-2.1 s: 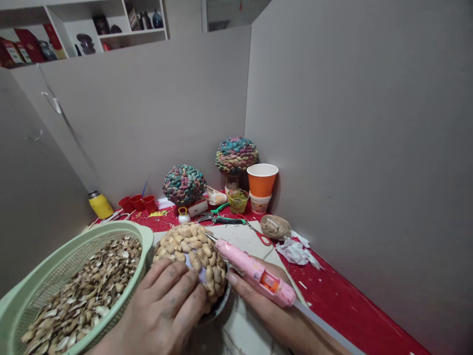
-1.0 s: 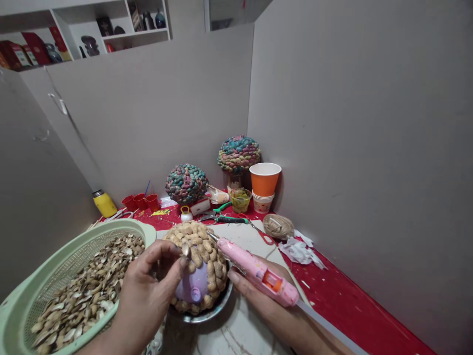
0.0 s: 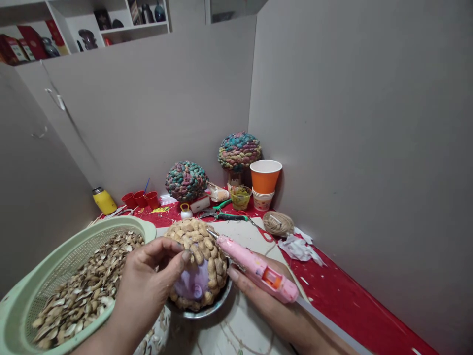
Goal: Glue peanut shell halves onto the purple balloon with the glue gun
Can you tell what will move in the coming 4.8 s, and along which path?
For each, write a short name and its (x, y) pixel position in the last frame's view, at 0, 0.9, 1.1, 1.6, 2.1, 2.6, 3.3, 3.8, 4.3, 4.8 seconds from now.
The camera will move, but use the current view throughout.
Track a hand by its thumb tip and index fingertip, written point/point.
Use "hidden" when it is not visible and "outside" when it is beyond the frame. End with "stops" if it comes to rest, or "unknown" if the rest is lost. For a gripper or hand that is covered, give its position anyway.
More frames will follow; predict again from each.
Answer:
left hand: (189, 253)/(186, 258) (186, 252)/(186, 257) (181, 253)/(181, 259) (181, 252)/(189, 246) (181, 263)/(184, 259) (183, 265)/(183, 254) (185, 265)/(189, 250) (183, 262)/(185, 253) (181, 265)/(183, 254) (182, 266)/(184, 254)
right hand: (229, 268)/(219, 259) (229, 268)/(220, 261) (229, 267)/(220, 254) (230, 268)/(220, 251) (230, 268)/(222, 260) (230, 268)/(225, 272) (230, 269)/(223, 266) (229, 270)/(227, 273) (227, 267)/(218, 262) (225, 266)/(216, 250)

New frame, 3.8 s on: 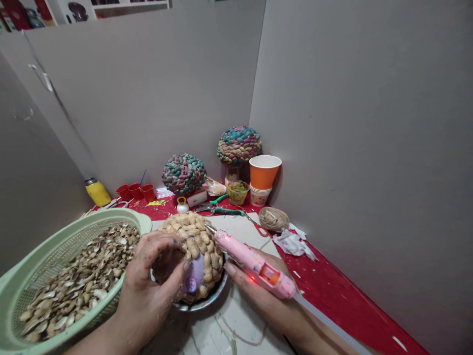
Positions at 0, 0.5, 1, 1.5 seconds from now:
peanut shell half: (186, 250) (182, 249) (179, 247) (175, 246)
left hand: (179, 257)/(181, 247) (176, 259)/(179, 249) (177, 261)/(180, 248) (166, 246)/(170, 243)
right hand: (226, 265)/(223, 268) (224, 262)/(214, 256) (222, 261)/(212, 244) (223, 263)/(214, 241)

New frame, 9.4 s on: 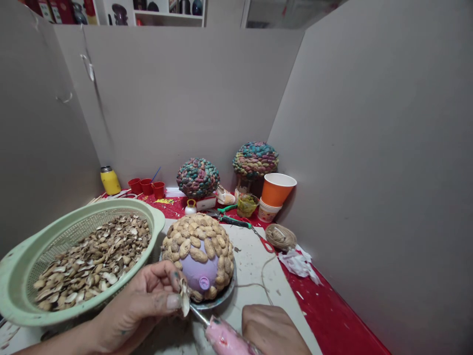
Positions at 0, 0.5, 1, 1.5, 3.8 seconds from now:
peanut shell half: (184, 298) (184, 297) (185, 298) (185, 298) (190, 310)
left hand: (182, 302)/(179, 295) (181, 299)/(180, 291) (182, 299)/(181, 291) (185, 298)/(181, 291) (188, 308)/(185, 302)

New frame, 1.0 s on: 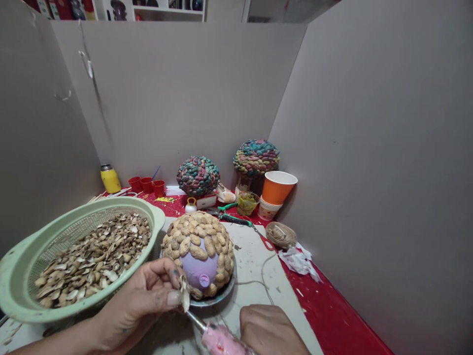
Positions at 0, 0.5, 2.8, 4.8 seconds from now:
pink glue gun: (225, 342) (224, 344) hidden (236, 337)
peanut shell half: (185, 296) (185, 295) (190, 307) (189, 310)
left hand: (182, 297)/(181, 288) (185, 296)/(181, 289) (188, 305)/(185, 300) (184, 309)/(182, 298)

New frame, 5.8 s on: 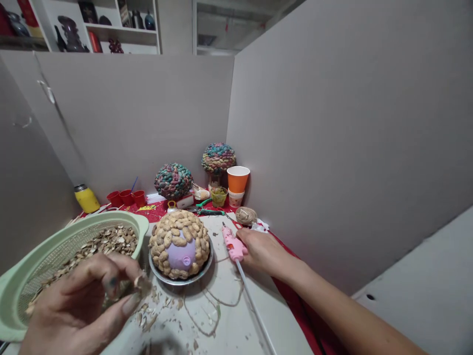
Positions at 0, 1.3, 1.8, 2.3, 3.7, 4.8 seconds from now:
peanut shell half: (140, 283) (183, 230) (187, 231) (188, 233) (177, 239) (177, 239)
left hand: (134, 292)/(115, 294) (191, 231)/(181, 227) (185, 232)/(182, 231) (186, 232)/(184, 239) (176, 218)/(187, 213) (177, 232)/(187, 213)
right hand: (242, 252)/(241, 248) (191, 213)/(186, 212) (191, 214)/(187, 213) (191, 215)/(186, 213) (189, 240)/(183, 236) (198, 235)/(194, 235)

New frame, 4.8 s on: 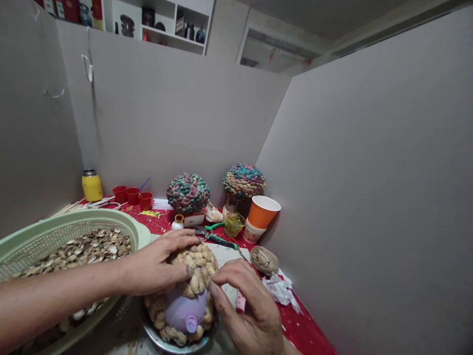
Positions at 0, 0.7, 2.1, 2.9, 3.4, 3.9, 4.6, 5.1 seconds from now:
left hand: (186, 267)/(200, 240) (186, 279)/(200, 241) (185, 256)/(200, 239) (192, 266)/(201, 243) (192, 265)/(202, 244) (192, 265)/(202, 241) (189, 273)/(204, 245) (189, 240)/(193, 225)
right hand: (215, 284)/(212, 286) (211, 307)/(201, 300) (216, 279)/(204, 274) (212, 299)/(201, 293) (220, 298)/(206, 290) (212, 304)/(199, 292) (212, 285)/(208, 264) (221, 252)/(212, 240)

